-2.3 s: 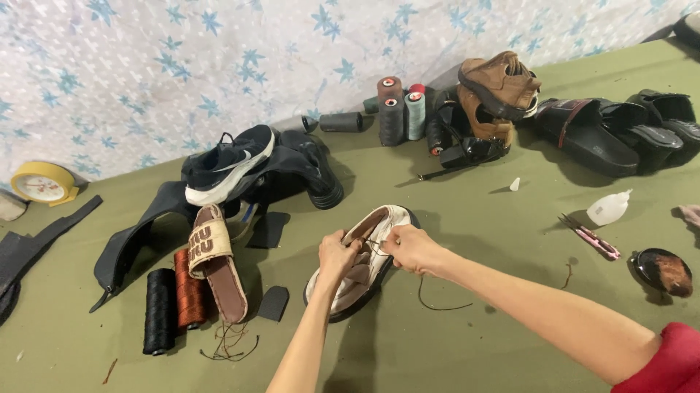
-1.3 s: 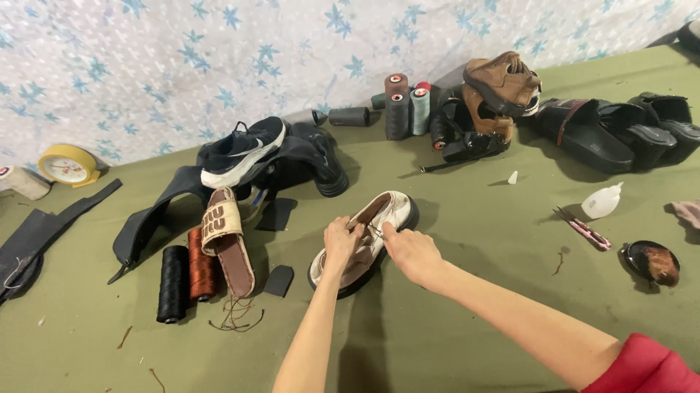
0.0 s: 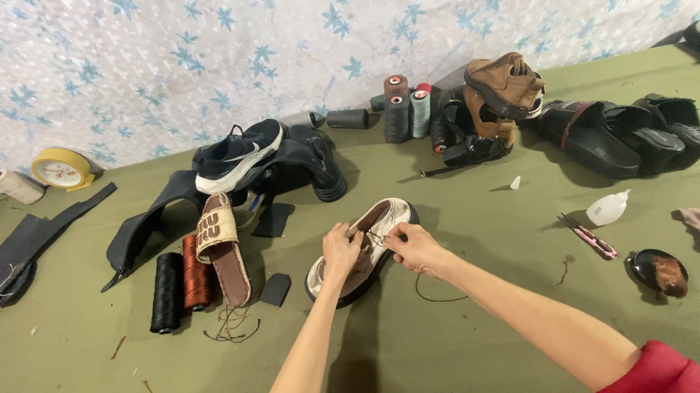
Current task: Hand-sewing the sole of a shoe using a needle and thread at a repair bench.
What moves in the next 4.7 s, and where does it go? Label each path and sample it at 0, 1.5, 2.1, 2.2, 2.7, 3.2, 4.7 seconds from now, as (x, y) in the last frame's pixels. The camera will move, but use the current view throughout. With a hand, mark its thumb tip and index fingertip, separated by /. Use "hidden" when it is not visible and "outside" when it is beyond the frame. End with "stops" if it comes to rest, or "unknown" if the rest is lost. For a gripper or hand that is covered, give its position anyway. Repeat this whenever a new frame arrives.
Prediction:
right hand: (391, 240)/(389, 241) (389, 250)/(385, 253) (386, 248)/(383, 243) (385, 254)/(379, 251) (387, 249)/(383, 245) (386, 240)/(389, 242) (387, 256)/(386, 249)

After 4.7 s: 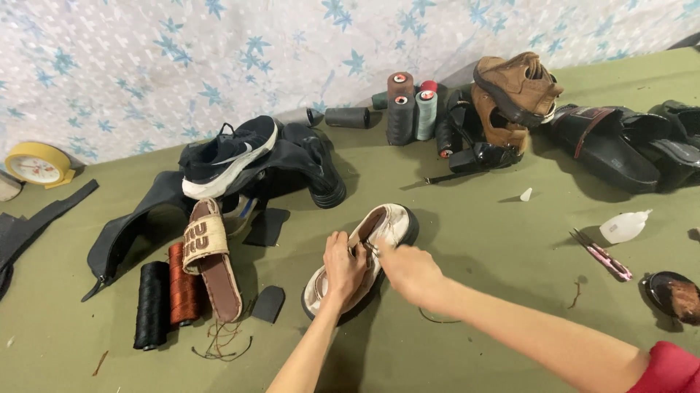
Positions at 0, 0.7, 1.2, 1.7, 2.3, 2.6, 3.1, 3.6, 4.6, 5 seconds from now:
white loafer with black sole: (361, 262) (362, 261) (361, 258) (365, 272) (376, 270) (396, 248) (398, 233) stops
wooden-handled sewing awl: (375, 250) (383, 248) (386, 250) (400, 284) (409, 286) (421, 278) (427, 252) stops
round black dish: (672, 297) (672, 297) (672, 297) (672, 297) (672, 297) (672, 297) (672, 297) (685, 294) (300, 358) outside
brown wax lump: (684, 299) (684, 299) (684, 299) (684, 299) (684, 299) (684, 299) (684, 299) (581, 320) (330, 372) (339, 372)
left hand: (359, 249)/(350, 249) (359, 247)/(350, 248) (359, 244)/(349, 247) (369, 277)/(370, 273) (394, 278)/(388, 265) (399, 306)/(382, 285) (384, 313)/(383, 298) (384, 317)/(388, 303) (268, 371)/(291, 358) outside
right hand: (390, 270)/(389, 262) (386, 246)/(388, 250) (384, 254)/(388, 251) (403, 295)/(409, 286) (411, 296)/(412, 284) (421, 290)/(422, 276) (600, 291)/(619, 269) (666, 299)/outside outside/(322, 337) (328, 376)/(332, 358)

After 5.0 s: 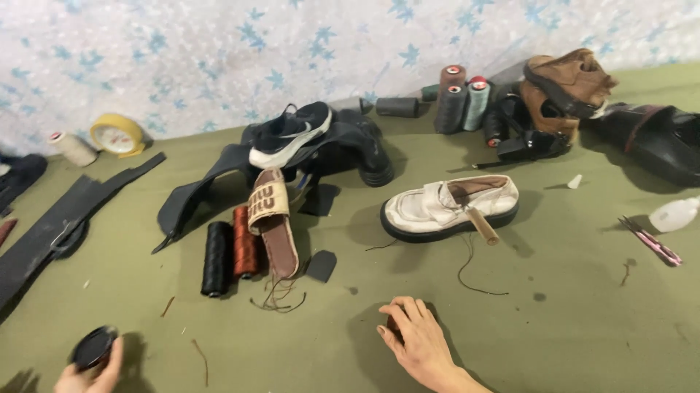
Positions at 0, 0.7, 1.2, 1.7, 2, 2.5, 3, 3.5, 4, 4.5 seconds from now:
white loafer with black sole: (450, 209) (450, 209) (450, 209) (448, 205) (431, 204) (427, 232) (424, 232) (424, 233) stops
wooden-handled sewing awl: (481, 225) (481, 225) (481, 225) (481, 225) (481, 225) (478, 247) (457, 233) (463, 233) (456, 234) (450, 236)
brown wax lump: (394, 323) (421, 317) (442, 313) (649, 291) outside stops
right hand: (382, 327)/(384, 314) (383, 323)/(384, 316) (433, 308)/(424, 301) (661, 268)/(661, 256) (642, 261)/(653, 236) (479, 257)/(482, 244) (469, 254)/(469, 245) (465, 238)/(464, 252) (459, 243)/(471, 247) (453, 247)/(462, 253)

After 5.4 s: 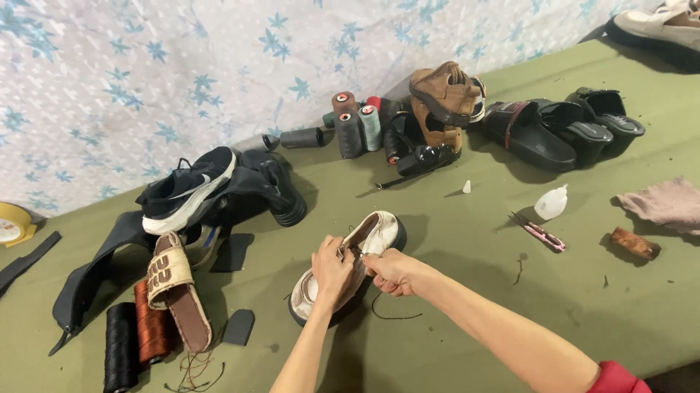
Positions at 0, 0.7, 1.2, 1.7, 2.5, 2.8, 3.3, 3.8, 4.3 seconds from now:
white loafer with black sole: (349, 267) (360, 269) (359, 276) (368, 285) (372, 275) (368, 275) (363, 278) (367, 288) (378, 285)
wooden-handled sewing awl: (370, 260) (387, 281) (387, 286) hidden hidden hidden (393, 287) (401, 299) (406, 299)
left hand: (348, 252)/(346, 247) (359, 265)/(369, 246) (355, 288)/(361, 279) (373, 296)/(373, 292) (379, 290)/(379, 289) (375, 288)/(379, 282) (367, 290)/(353, 272) (366, 298)/(363, 289) (381, 301)/(375, 288)
right hand: (362, 257)/(371, 274) (385, 289)/(393, 288) (389, 293)/(390, 292) (385, 299)/(377, 284) (392, 284)/(382, 284) (381, 295)/(384, 281) (390, 297)/(393, 288) (390, 299)/(410, 310) (394, 298)/(412, 311)

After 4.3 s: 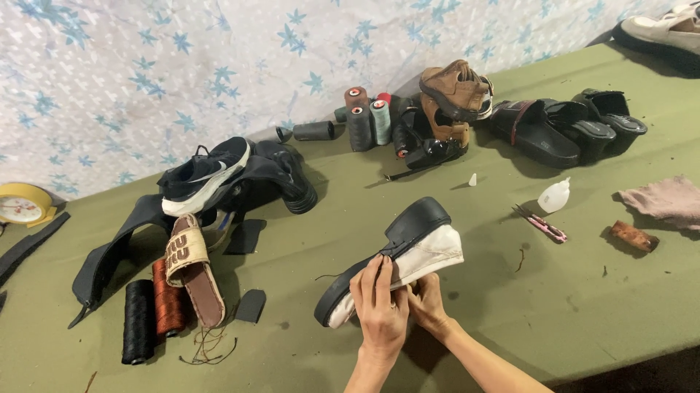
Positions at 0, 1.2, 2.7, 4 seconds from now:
white loafer with black sole: (390, 261) (399, 261) (385, 269) (365, 248)
wooden-handled sewing awl: (413, 284) (416, 283) (424, 283) (391, 250)
left hand: (393, 276)/(387, 263) (402, 267)/(400, 259) (392, 271)/(395, 254) (361, 260)/(342, 241)
right hand: (402, 281)/(420, 293) (409, 282)/(421, 288) (411, 288)/(430, 297) (623, 246)/(641, 233)

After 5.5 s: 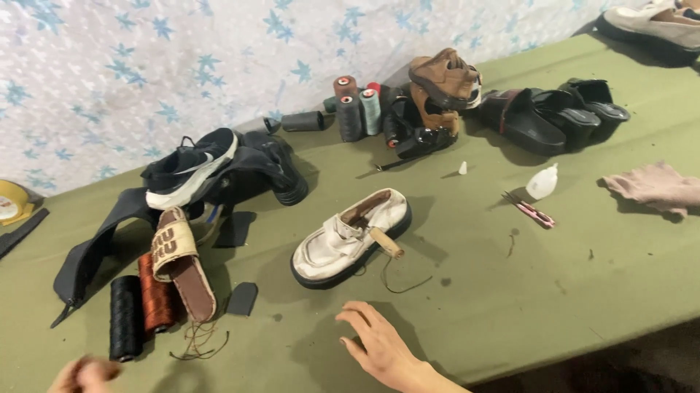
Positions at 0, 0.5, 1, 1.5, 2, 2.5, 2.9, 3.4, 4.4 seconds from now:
white loafer with black sole: (350, 238) (350, 238) (350, 238) (351, 236) (353, 233) (352, 233) (352, 235) (353, 235) (373, 239)
wooden-handled sewing awl: (385, 241) (385, 241) (385, 241) (380, 231) (373, 221) (371, 221) (369, 220) (371, 220) (404, 257)
right hand: (347, 337)/(340, 321) (346, 329)/(342, 328) (359, 312)/(349, 312) (383, 242)/(388, 232) (382, 232)/(381, 228) (375, 228)/(379, 225) (377, 232)/(378, 225) (382, 229)/(379, 224) (400, 266)/(408, 255)

